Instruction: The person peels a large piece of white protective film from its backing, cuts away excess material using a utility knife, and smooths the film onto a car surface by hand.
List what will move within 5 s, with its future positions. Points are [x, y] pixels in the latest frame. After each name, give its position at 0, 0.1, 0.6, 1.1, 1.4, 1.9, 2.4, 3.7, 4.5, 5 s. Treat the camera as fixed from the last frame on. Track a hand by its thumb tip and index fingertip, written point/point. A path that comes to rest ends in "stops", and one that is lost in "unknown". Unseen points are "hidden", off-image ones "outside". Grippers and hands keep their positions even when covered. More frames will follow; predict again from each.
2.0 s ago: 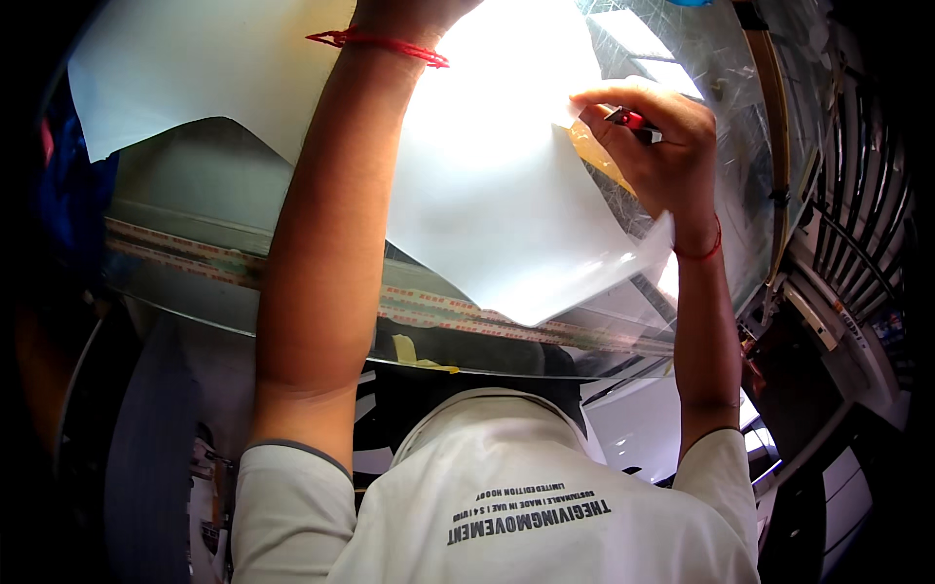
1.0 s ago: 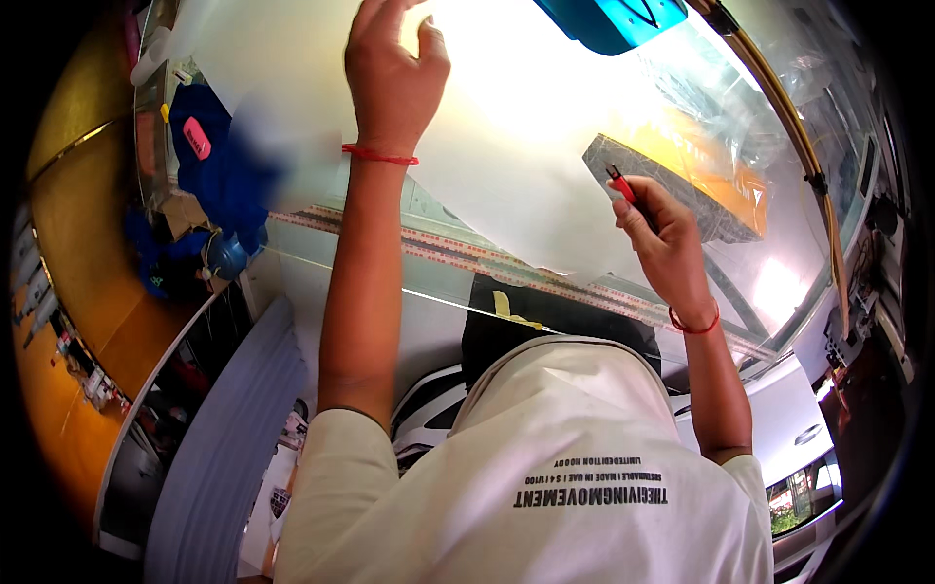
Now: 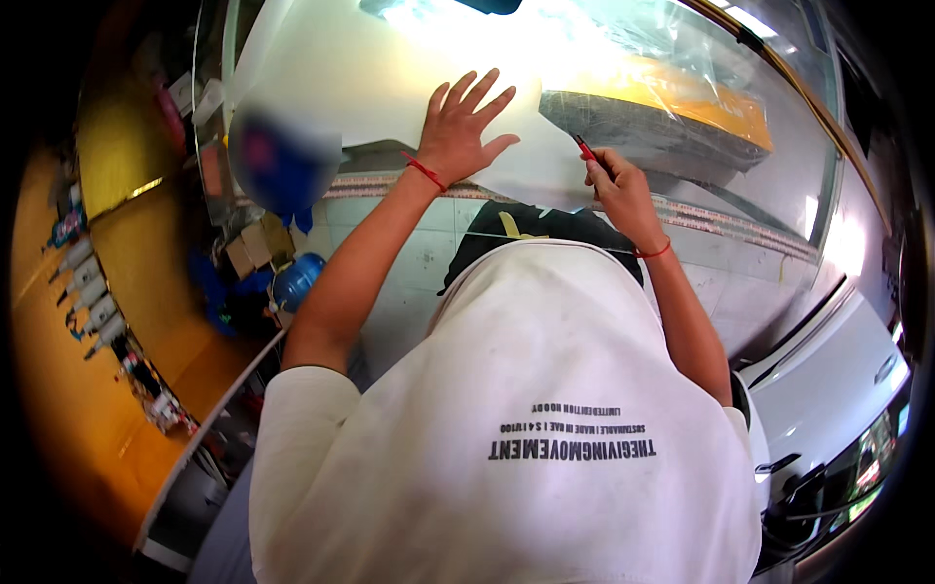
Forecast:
white film sheet: [409, 88] [409, 88] [427, 98] stops
red and black utility knife: [590, 155] [594, 152] [570, 154] [551, 149] [551, 154] [549, 149] [550, 150] [556, 147] stops
left hand: [513, 138]/[513, 93] [514, 135]/[518, 89] [523, 84]/[536, 74] [552, 90]/[536, 87] [546, 89]/[541, 86] [549, 89]/[545, 88] [549, 95]/[552, 89] stops
right hand: [590, 162]/[585, 161] [593, 163]/[591, 162] [565, 154]/[553, 156] [551, 144]/[535, 147] [553, 144]/[534, 149] [548, 143]/[533, 145] [550, 141]/[535, 143] [556, 128]/[533, 133] stops

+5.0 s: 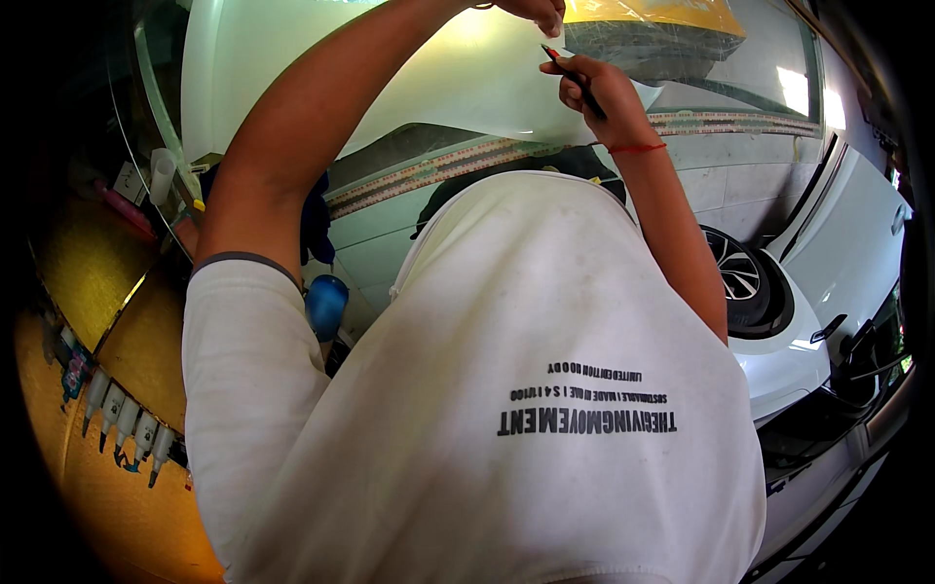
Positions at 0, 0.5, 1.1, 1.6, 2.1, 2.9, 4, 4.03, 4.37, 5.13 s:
red and black utility knife: [573, 79] [561, 70] [553, 65] [558, 72] [561, 69] [561, 71] [562, 72] [562, 71] [560, 74] [545, 71]
left hand: [550, 32]/[547, 23] [554, 34]/[552, 27] [555, 29]/[550, 24] [542, 28]/[530, 24] [545, 29]/[532, 26] [539, 27]/[533, 24] [520, 117]/[528, 90] [520, 117]/[528, 89] [528, 121]/[541, 96] [609, 136]/[592, 89]
right hand: [564, 59]/[545, 71] [550, 54]/[531, 65] [542, 47]/[523, 58] [547, 54]/[530, 65] [552, 49]/[534, 59] [553, 50]/[534, 60] [551, 56]/[530, 66] [551, 55]/[530, 66] [559, 60]/[539, 74] [545, 58]/[524, 74]

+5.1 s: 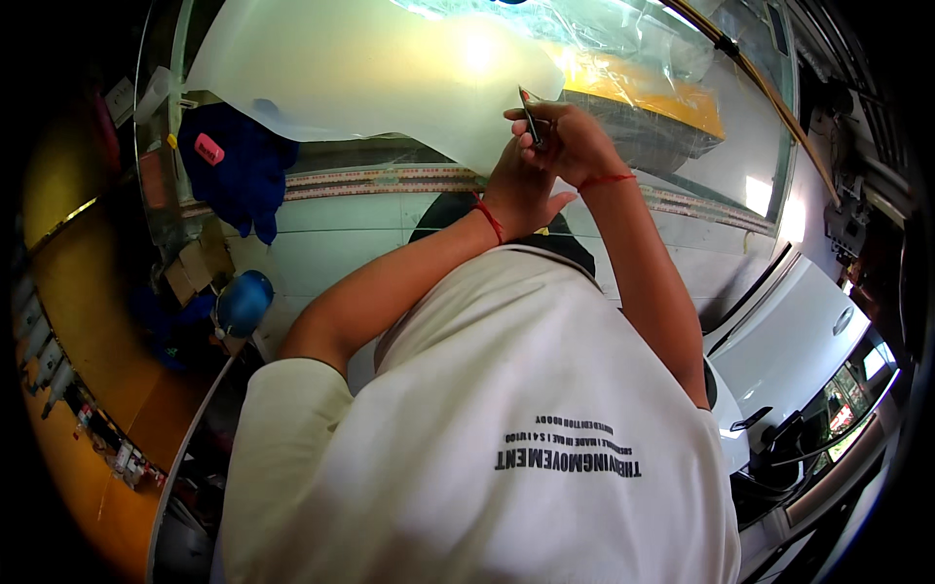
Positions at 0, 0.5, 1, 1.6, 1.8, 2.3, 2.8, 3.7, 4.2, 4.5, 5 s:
red and black utility knife: [529, 117] [541, 120] [546, 120] [576, 107] [594, 89] [589, 69] [543, 109] [535, 94] [526, 83] [517, 78] [623, 61]
left hand: [569, 193]/[566, 145] [572, 173]/[566, 131] [574, 191]/[570, 148] [575, 182]/[570, 143] [555, 168]/[554, 127] [558, 166]/[555, 111] [556, 158]/[561, 155] [559, 166]/[568, 140] [566, 165]/[561, 131] stops
right hand: [533, 105]/[510, 114] [543, 109]/[519, 117] [549, 111]/[531, 122] [578, 102]/[560, 112] [573, 93]/[574, 107] [584, 89]/[578, 99] [551, 107]/[535, 117] [542, 96]/[520, 100] [530, 78]/[512, 86] [520, 72]/[502, 79] [610, 68]/[599, 82]

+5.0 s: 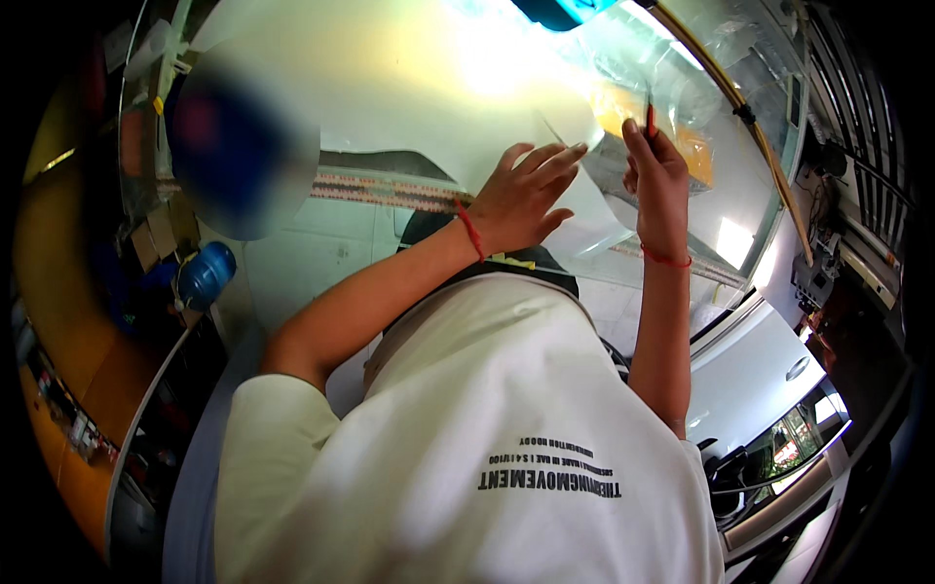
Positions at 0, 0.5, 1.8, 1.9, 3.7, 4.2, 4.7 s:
blue LED work lamp: [562, 12] outside [614, 2] [619, 4] hidden hidden hidden
left hand: [563, 211]/[572, 175] [498, 129]/[472, 78] [481, 73]/[459, 39] [479, 67]/[458, 34] [452, 39]/[451, 16] [453, 39]/[453, 23] [436, 53]/[431, 28]
right hand: [636, 124]/[620, 134] [681, 50]/[703, 32] [695, 55]/[697, 41] [697, 56]/[697, 43] unknown

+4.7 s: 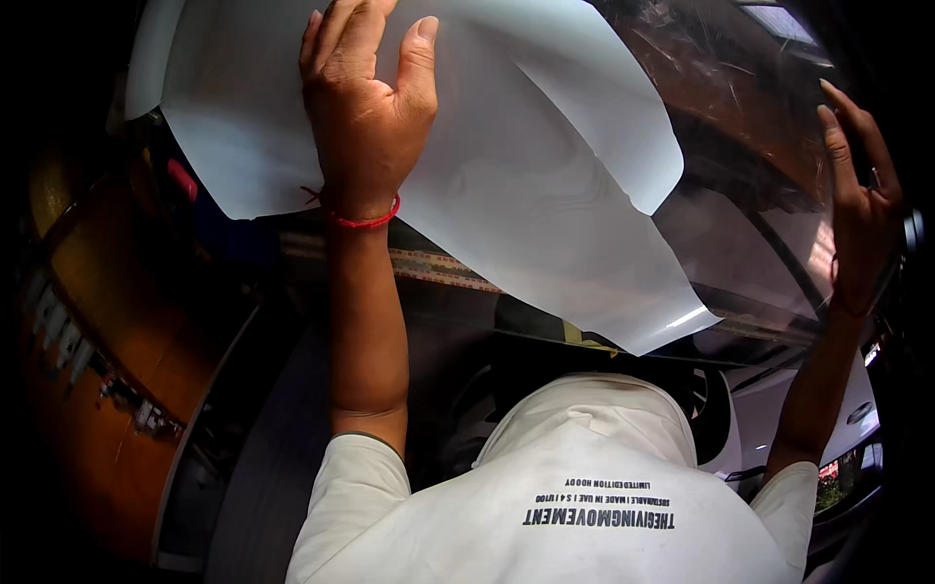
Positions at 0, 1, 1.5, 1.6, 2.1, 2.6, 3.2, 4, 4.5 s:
white film sheet: [446, 131] [407, 94] [364, 105] stops
blue LED work lamp: hidden hidden outside outside outside outside [695, 24] [662, 5] [654, 5]
left hand: [437, 17]/outside [383, 34]/[322, 3] [338, 58]/[299, 34] [369, 69]/[322, 43] [533, 150]/[483, 92] [554, 157]/[536, 79] [576, 130]/[518, 69] [578, 145]/[536, 76] [577, 146]/[552, 83]
right hand: [797, 150]/[797, 104] [690, 166]/[686, 149] unknown

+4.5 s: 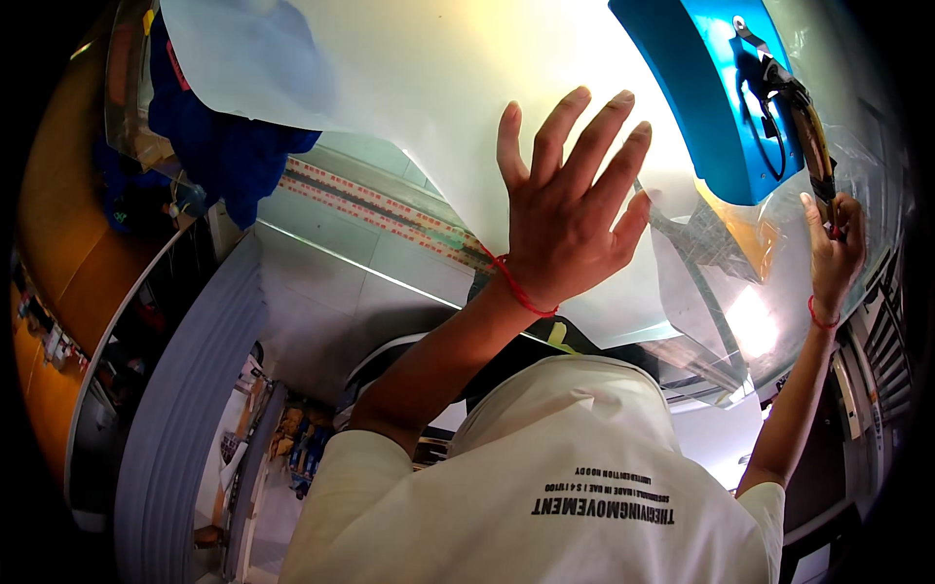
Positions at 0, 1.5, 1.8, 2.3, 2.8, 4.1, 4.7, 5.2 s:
white film sheet: [446, 70] [446, 70] [446, 70] [446, 70] [466, 78] [405, 142] [369, 149] [368, 147]
red and black utility knife: hidden hidden hidden [841, 243] [739, 204] [652, 287] [632, 277] [618, 277]
blue LED work lamp: [716, 91] [814, 71] [806, 72] [820, 111] stops
left hand: [635, 193]/[647, 140] [624, 188]/[632, 172] [633, 210]/[664, 143] [628, 203]/[635, 159] [362, 149]/[348, 131] [297, 162]/[301, 142] [271, 177]/[284, 168] [264, 180]/[279, 162]
right hand: [813, 198]/[830, 210] [848, 186]/[858, 166] [844, 179]/[850, 159] [826, 191]/[833, 173] [684, 190]/[672, 194] [618, 276]/[597, 307] [598, 266]/[582, 298] [583, 268]/[570, 304]

